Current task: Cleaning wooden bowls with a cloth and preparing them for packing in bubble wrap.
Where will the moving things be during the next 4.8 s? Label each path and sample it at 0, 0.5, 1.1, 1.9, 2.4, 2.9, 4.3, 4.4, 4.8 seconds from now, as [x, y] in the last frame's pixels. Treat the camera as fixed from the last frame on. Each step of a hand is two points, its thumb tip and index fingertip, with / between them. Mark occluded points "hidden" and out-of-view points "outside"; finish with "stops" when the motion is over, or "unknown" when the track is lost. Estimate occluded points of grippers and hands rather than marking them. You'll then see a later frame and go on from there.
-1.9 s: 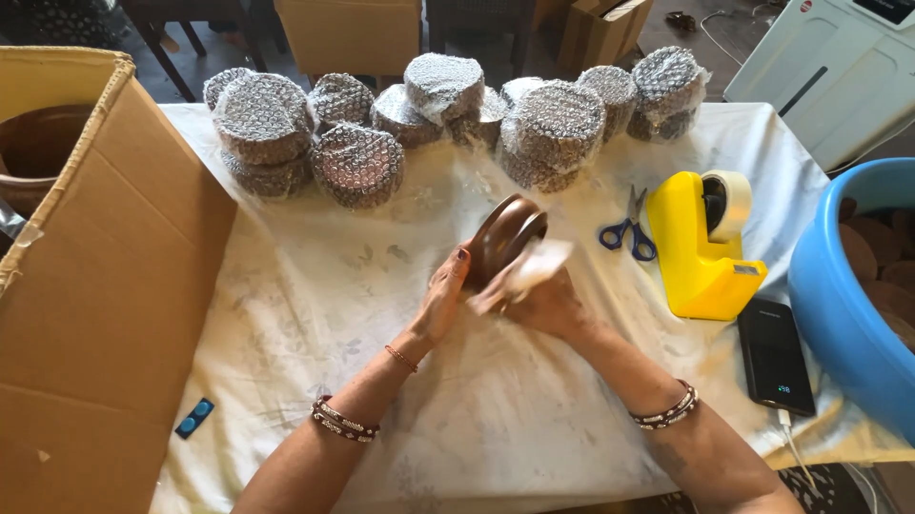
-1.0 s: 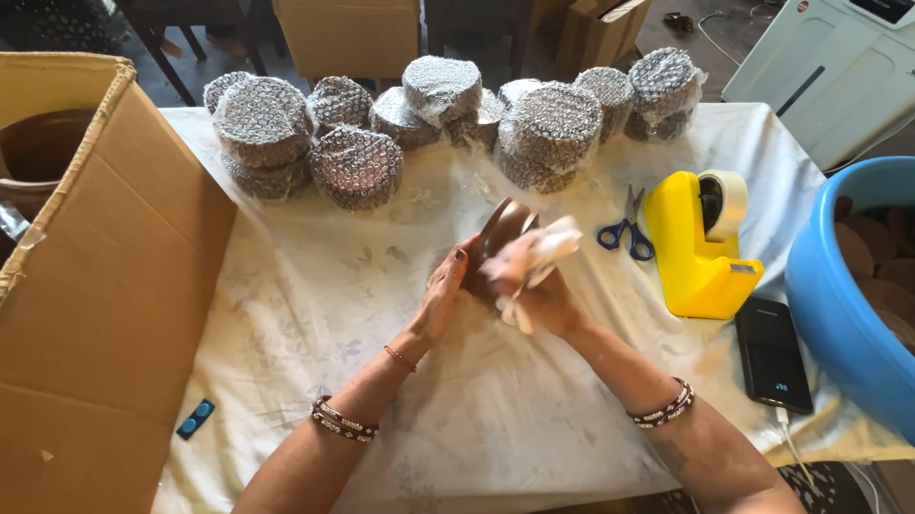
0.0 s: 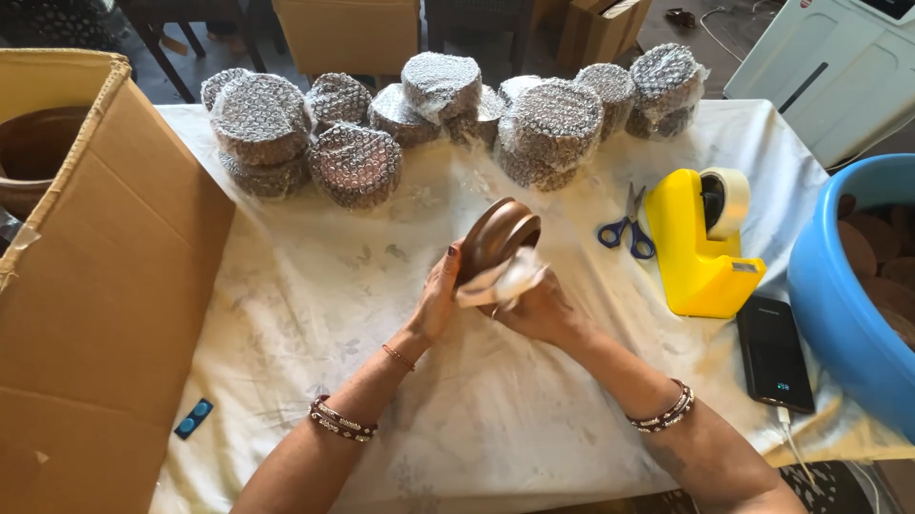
round wooden bowl: [497, 243] [494, 249] [492, 244] [481, 246] [456, 262] [451, 259] [496, 286] [487, 288] [517, 285]
white cleaning cloth: [505, 280] [532, 270] [501, 288] [544, 250] [547, 242] [548, 241] [545, 230] [543, 245] [559, 211]
left hand: [451, 248]/[482, 237] [453, 250]/[481, 236] [442, 244]/[479, 233] [457, 262]/[429, 204] [456, 258]/[452, 230] [486, 274]/[475, 265] [495, 288]/[503, 281] [493, 286]/[502, 286] [529, 339]/[529, 302]
right hand: [481, 301]/[485, 267] [497, 278]/[501, 262] [506, 289]/[501, 265] [557, 225]/[542, 227] [566, 221]/[553, 220] [568, 218]/[555, 217] [538, 242]/[526, 240] [522, 276]/[523, 249] [560, 229]/[548, 219]

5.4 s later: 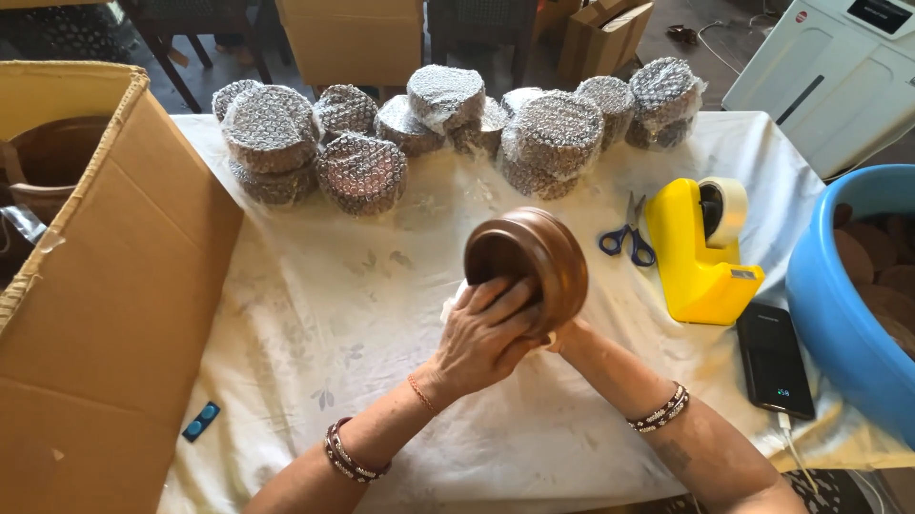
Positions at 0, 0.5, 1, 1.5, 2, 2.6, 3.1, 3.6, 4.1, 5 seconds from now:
round wooden bowl: [526, 268] [457, 237] [495, 272] [543, 292] [540, 283] [466, 242] [520, 309] [486, 255] [538, 287] [510, 314]
white cleaning cloth: [457, 303] [500, 321] [514, 287] [523, 240] [480, 278] [520, 292] [537, 255] [510, 277] [541, 217] [518, 252]
left hand: [541, 342]/[539, 310] [471, 260]/[465, 227] [491, 291]/[504, 269] [543, 353]/[542, 310] [552, 351]/[549, 308] [485, 267]/[475, 233] [497, 291]/[517, 267] [445, 257]/[483, 251] [517, 312]/[537, 291] [505, 322]/[519, 280]
right hand: [540, 253]/[507, 256] [506, 266]/[488, 266] [549, 254]/[530, 252] [552, 256]/[533, 242] [532, 271]/[505, 263] [527, 255]/[500, 258] [523, 268]/[538, 203] [483, 312]/[503, 242] [571, 225]/[553, 222] [531, 283]/[516, 265]

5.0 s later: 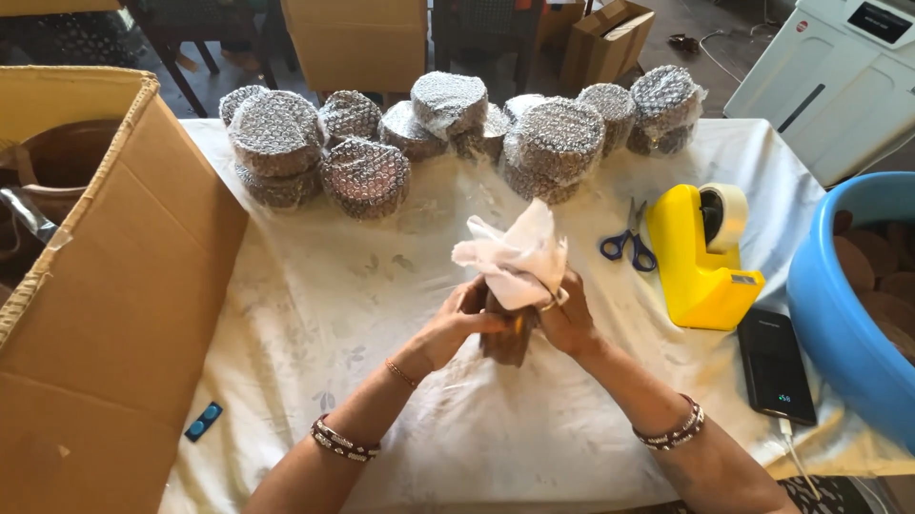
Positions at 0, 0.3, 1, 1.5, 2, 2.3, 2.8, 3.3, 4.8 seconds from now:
round wooden bowl: [508, 317] [533, 291] [523, 296] [499, 294] [527, 302] [540, 303] [454, 243] [519, 307] [497, 299]
white cleaning cloth: [515, 256] [549, 228] [544, 230] [490, 276] [542, 225] [491, 254] [514, 322] [521, 261] [514, 270]
left hand: [503, 324]/[517, 284] [523, 345]/[534, 304] [526, 356]/[518, 281] [515, 336]/[510, 289] [530, 366]/[527, 295] [549, 383]/[546, 308] [471, 265]/[456, 229] [523, 332]/[529, 293] [478, 280]/[459, 249]
right hand: [528, 286]/[513, 268] [565, 244]/[549, 234] [560, 251]/[542, 246] [504, 298]/[500, 266] [568, 240]/[543, 235] [549, 250]/[514, 261] [517, 264]/[491, 273] [532, 258]/[528, 237] [524, 279]/[537, 237]

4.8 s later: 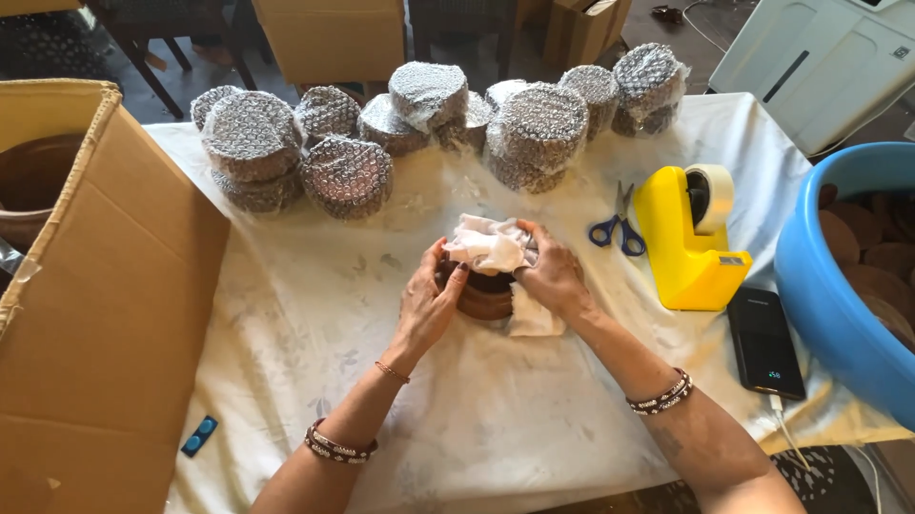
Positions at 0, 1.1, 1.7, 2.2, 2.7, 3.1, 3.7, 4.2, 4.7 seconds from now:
round wooden bowl: [483, 286] [486, 305] [497, 313] [507, 301] [517, 279] [489, 305] [499, 292] [491, 290] [482, 296]
white cleaning cloth: [499, 256] [513, 300] [522, 293] [528, 267] [543, 255] [518, 291] [527, 264] [525, 281] [505, 300]
left hand: [463, 268]/[443, 238] [485, 308]/[490, 250] [501, 329]/[477, 235] [511, 339]/[483, 237] [508, 331]/[494, 251] [502, 330]/[486, 244] [508, 330]/[482, 240] [504, 328]/[483, 243] [492, 320]/[477, 255]
right hand: [509, 265]/[520, 221] [504, 289]/[506, 253] [503, 287]/[499, 259] [504, 284]/[509, 253] [509, 272]/[519, 236] [502, 285]/[509, 249] [507, 285]/[506, 258] [503, 277]/[513, 240] [506, 280]/[501, 253]

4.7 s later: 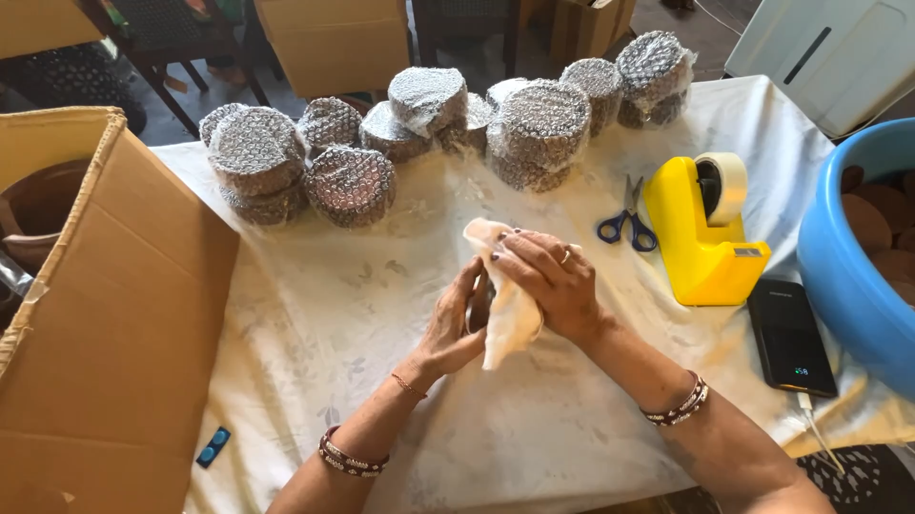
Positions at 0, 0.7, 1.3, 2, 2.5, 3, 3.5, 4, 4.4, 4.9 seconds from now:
round wooden bowl: [486, 297] [496, 284] [478, 292] [490, 285] [480, 290] [485, 273] [457, 269] [480, 271] [493, 273] [493, 273]
white cleaning cloth: [506, 300] [531, 271] [503, 298] [522, 278] [508, 295] [521, 266] [509, 267] [549, 228] [547, 223] [591, 205]
left hand: [496, 320]/[480, 256] [502, 319]/[485, 250] [492, 312]/[476, 256] [497, 318]/[488, 249] [496, 316]/[481, 252] [475, 287]/[467, 234] [452, 264]/[446, 241] [499, 306]/[487, 291] [504, 313]/[481, 253] [504, 315]/[473, 247]
right hand: [507, 279]/[500, 253] [510, 271]/[520, 226] [496, 284]/[490, 254] [514, 266]/[516, 226] [502, 273]/[499, 243] [502, 273]/[515, 228] [504, 276]/[515, 238] [542, 229]/[579, 185] [536, 245]/[547, 190] [586, 219]/[594, 191]

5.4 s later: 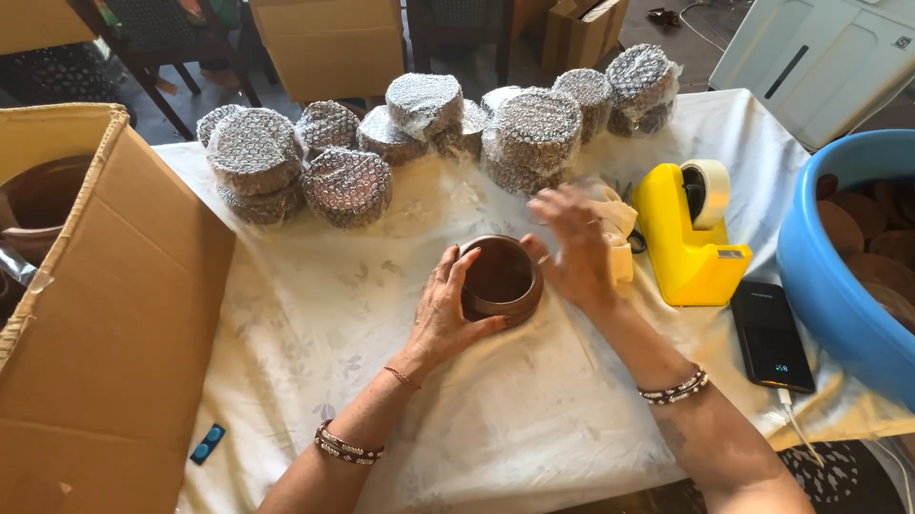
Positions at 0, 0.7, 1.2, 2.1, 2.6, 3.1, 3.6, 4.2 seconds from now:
round wooden lid: hidden hidden hidden outside outside outside [865, 234] [897, 209]
left hand: [503, 326]/[474, 249] [475, 296]/[493, 270] [481, 308]/[501, 279] [491, 322]/[454, 240] [483, 318]/[451, 243] stops
right hand: [523, 237]/[534, 204] [460, 357]/[446, 296] [454, 365]/[442, 307] [505, 249]/[509, 222] [751, 172]/[774, 152] [905, 263]/outside [831, 238]/[858, 209] [879, 216]/[904, 192]

